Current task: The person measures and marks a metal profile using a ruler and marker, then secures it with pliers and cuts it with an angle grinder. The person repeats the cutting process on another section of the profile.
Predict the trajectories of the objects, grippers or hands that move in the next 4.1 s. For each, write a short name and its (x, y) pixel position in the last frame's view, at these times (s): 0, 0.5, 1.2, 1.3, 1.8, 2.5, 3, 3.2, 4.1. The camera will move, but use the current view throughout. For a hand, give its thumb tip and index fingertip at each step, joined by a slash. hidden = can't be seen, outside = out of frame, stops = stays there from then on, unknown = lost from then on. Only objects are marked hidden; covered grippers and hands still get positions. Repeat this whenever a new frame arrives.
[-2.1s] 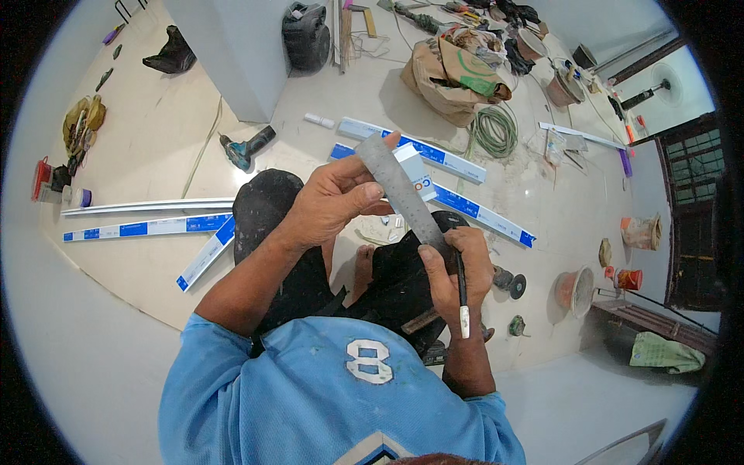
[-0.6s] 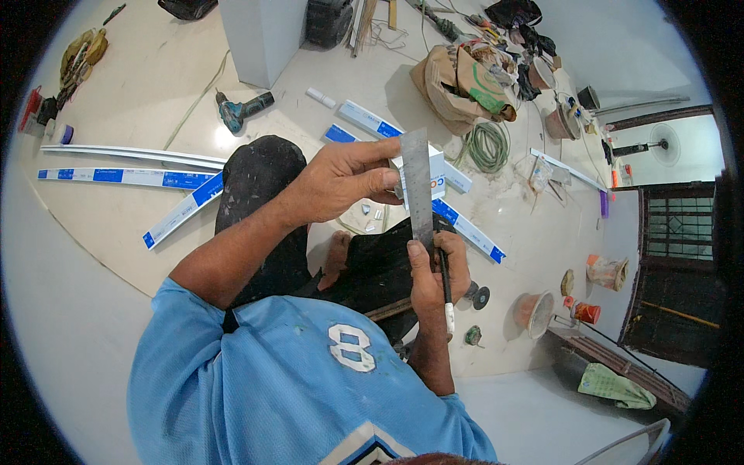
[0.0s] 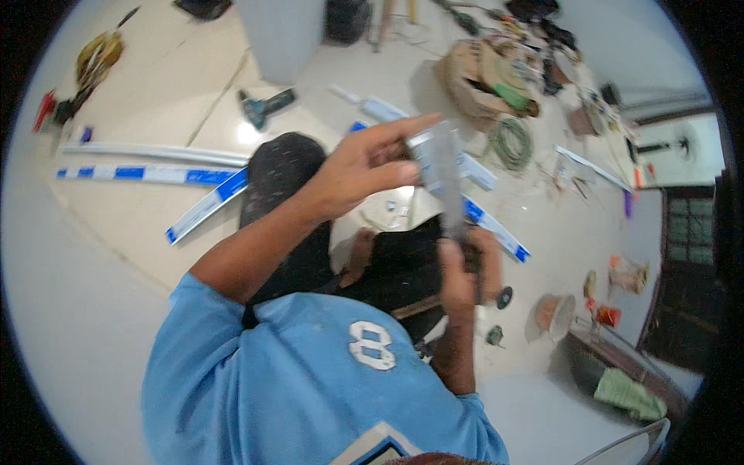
steel try square ruler with brown handle: (451, 198) (490, 130) (328, 136) (311, 146) (311, 150) (299, 164) (295, 163) (290, 163) (311, 151)
black marker with white cap: (479, 285) (526, 201) (410, 131) (399, 138) (375, 138) (361, 190) (348, 186) (332, 185) (402, 159)
short white metal profile offcut with lettering: (428, 157) (317, 170) (237, 185) (230, 201) (244, 201) (241, 206) hidden hidden hidden
medium white metal profile with blue film: (207, 207) (207, 207) (227, 179) (222, 187) (231, 189) stops
left hand: (408, 160)/(428, 122) (270, 157)/(264, 136) (244, 189)/(226, 172) (241, 199)/(219, 182) (252, 201)/(232, 186) stops
right hand: (443, 246)/(463, 236) (488, 165)/(498, 161) (361, 142)/(377, 130) (354, 148)/(361, 129) (337, 154)/(346, 132) (332, 162)/(334, 138) (326, 163)/(330, 142) (322, 162)/(325, 146) (361, 151)/(362, 123)

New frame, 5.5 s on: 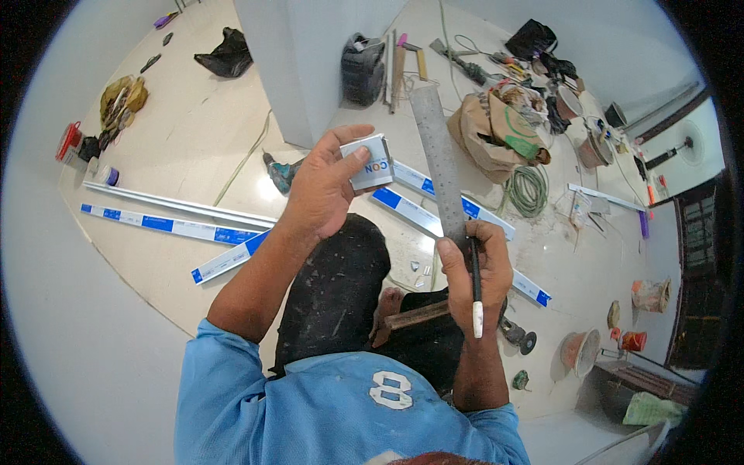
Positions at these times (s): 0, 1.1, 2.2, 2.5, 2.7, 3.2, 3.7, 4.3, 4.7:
steel try square ruler with brown handle: (444, 180) (494, 239) (490, 244) (491, 241) (489, 240) (486, 240) (485, 242) (479, 242) (475, 254)
black marker with white cap: (475, 288) (496, 323) (475, 315) (475, 315) (473, 315) (472, 316) (470, 316) (468, 315) (512, 319)
short white metal profile offcut with lettering: (369, 163) (510, 238) (504, 251) (503, 249) (501, 249) (499, 247) (498, 249) (493, 245) (491, 242)
left hand: (362, 146)/(371, 132) (484, 223)/(499, 211) (479, 241)/(489, 228) (485, 256)/(489, 231) (486, 254)/(489, 230) (473, 238)/(486, 228) (472, 235)/(485, 226) (480, 248)/(483, 215) (479, 244)/(476, 207)
right hand: (443, 244)/(460, 234) (482, 282)/(493, 278) (476, 273)/(489, 275) (476, 273)/(488, 274) (475, 273)/(489, 271) (472, 272)/(488, 270) (469, 272)/(487, 270) (465, 273)/(485, 267) (515, 287)/(517, 278)

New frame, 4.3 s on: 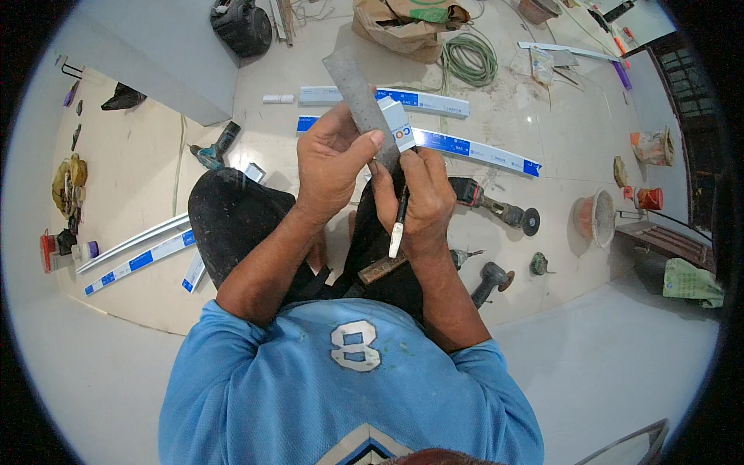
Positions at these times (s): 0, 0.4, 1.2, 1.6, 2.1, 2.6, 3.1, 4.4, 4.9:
steel try square ruler with brown handle: (374, 128) (380, 143) (382, 144) (383, 142) (398, 128) (411, 117) (403, 124) (402, 137) (397, 136)
black marker with white cap: (401, 219) (459, 206) (449, 176) (452, 222) (460, 223) (471, 215) (467, 225) (456, 221) (455, 221)
short white metal profile offcut with lettering: (395, 124) (394, 121) (392, 117) (395, 122) (389, 141) (432, 134) (428, 136) (423, 147) (420, 147)
left hand: (375, 134)/(369, 97) (374, 130)/(361, 92) (372, 131)/(358, 94) (373, 129)/(366, 96) (378, 119)/(388, 101) (389, 150)/(406, 111) (392, 158)/(405, 125) (405, 169)/(405, 133) (403, 161)/(405, 132)
right hand: (376, 170)/(399, 153) (445, 164)/(445, 152) (413, 156)/(412, 142) (423, 194)/(425, 181) (427, 194)/(429, 189) (430, 183)/(432, 181) (428, 190)/(429, 189) (420, 191)/(423, 188) (418, 190)/(420, 188)

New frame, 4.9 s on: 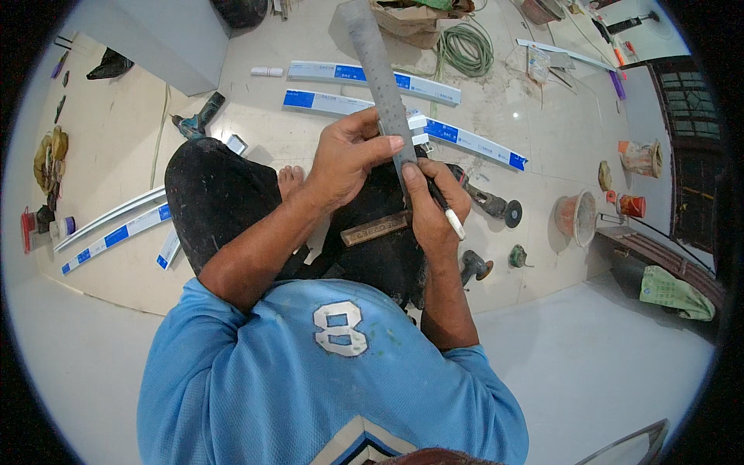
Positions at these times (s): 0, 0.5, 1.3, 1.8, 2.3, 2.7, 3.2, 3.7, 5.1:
steel try square ruler with brown handle: (392, 114) (390, 118) (388, 120) (406, 121) (427, 113) (415, 110) (394, 110) (414, 110) (390, 107)
black marker with white cap: (444, 206) (463, 204) (455, 218) (439, 213) (465, 225) (453, 225) (438, 233) (446, 222) (434, 217)
short white metal profile offcut with lettering: (415, 128) (413, 128) (412, 127) (420, 124) (404, 131) (436, 131) (427, 130) (436, 129) (419, 124)
left hand: (397, 140)/(401, 111) (397, 141)/(401, 111) (393, 138)/(397, 115) (396, 136)/(401, 106) (389, 125)/(400, 110) (390, 134)/(412, 114) (380, 140)/(403, 108) (409, 147)/(414, 113) (393, 135)/(399, 107)
right hand: (408, 171)/(410, 170) (450, 178)/(452, 163) (433, 186)/(435, 172) (424, 181)/(429, 174) (440, 184)/(443, 178) (427, 184)/(431, 179) (414, 185)/(424, 179) (421, 182)/(427, 178) (409, 178)/(415, 174)

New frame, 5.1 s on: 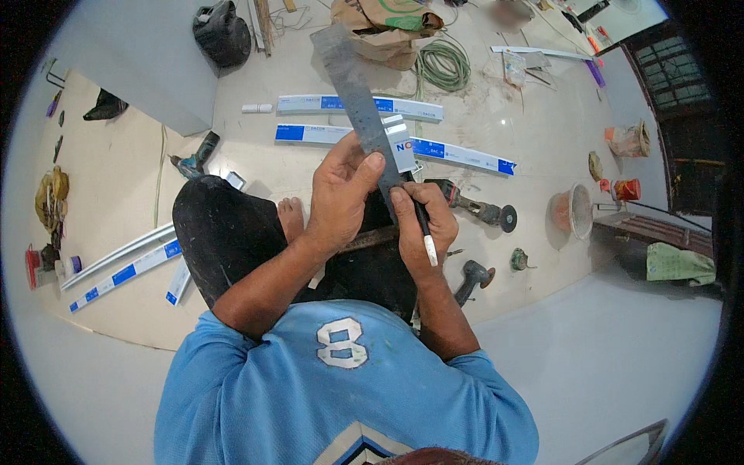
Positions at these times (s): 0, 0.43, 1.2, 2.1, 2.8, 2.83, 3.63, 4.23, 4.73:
steel try square ruler with brown handle: (371, 133) (376, 136) (372, 130) (431, 137) (384, 139) (385, 138) (373, 139) (382, 137) (385, 142)
black marker with white cap: (424, 229) (449, 227) (425, 219) (464, 227) (441, 228) (443, 227) (437, 221) stops
short white metal profile offcut with lettering: (399, 144) (404, 148) (401, 143) (379, 139) (412, 152) stops
left hand: (376, 158)/(379, 131) (381, 161)/(388, 136) (379, 156)/(388, 136) (356, 130)/(375, 128) (368, 157)/(390, 133) (369, 159)/(391, 133) (376, 161)/(389, 131) (380, 154)/(390, 131) (387, 172)/(389, 133)
right hand: (397, 195)/(401, 191) (426, 212)/(435, 193) (409, 205)/(415, 186) (442, 197)/(438, 193) (423, 202)/(422, 201) (423, 201)/(423, 201) (416, 198)/(419, 196) stops

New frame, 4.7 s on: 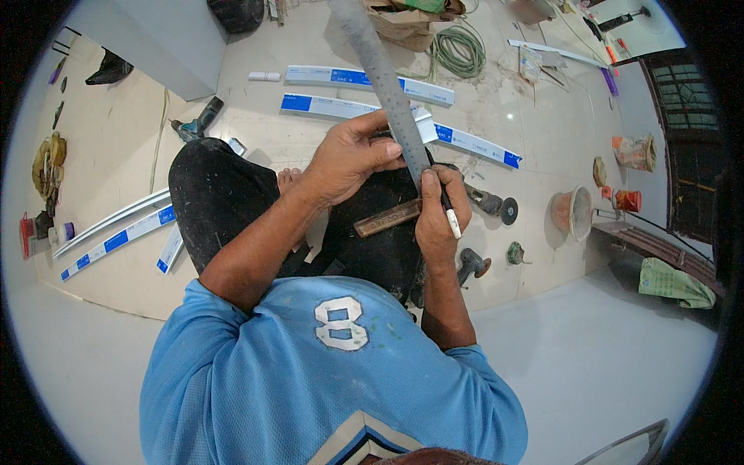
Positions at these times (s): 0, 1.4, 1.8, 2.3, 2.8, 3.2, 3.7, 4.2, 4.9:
steel try square ruler with brown handle: (399, 116) (393, 113) (392, 113) (391, 114) (385, 114) (387, 116) (384, 117) (522, 159) (428, 180)
black marker with white cap: (445, 200) (442, 198) (442, 198) (442, 198) (452, 180) (451, 175) (461, 202) (516, 218) hidden
short white metal profile offcut with lettering: (423, 124) (418, 125) (419, 125) (417, 125) (413, 124) (415, 128) (413, 128) (382, 103) (353, 91)
left hand: (399, 146)/(403, 108) (396, 136)/(401, 112) (396, 134)/(401, 111) (395, 134)/(402, 112) (393, 134)/(399, 113) (393, 135)/(400, 113) (391, 130)/(397, 110) (360, 105)/(377, 101) (320, 81)/(353, 95)
right hand: (429, 174)/(428, 173) (424, 173)/(426, 172) (425, 173)/(425, 172) (424, 174)/(423, 173) (435, 171)/(439, 154) (433, 165)/(436, 150) (435, 184)/(443, 169) (505, 193)/(500, 192) (406, 221)/(407, 219)

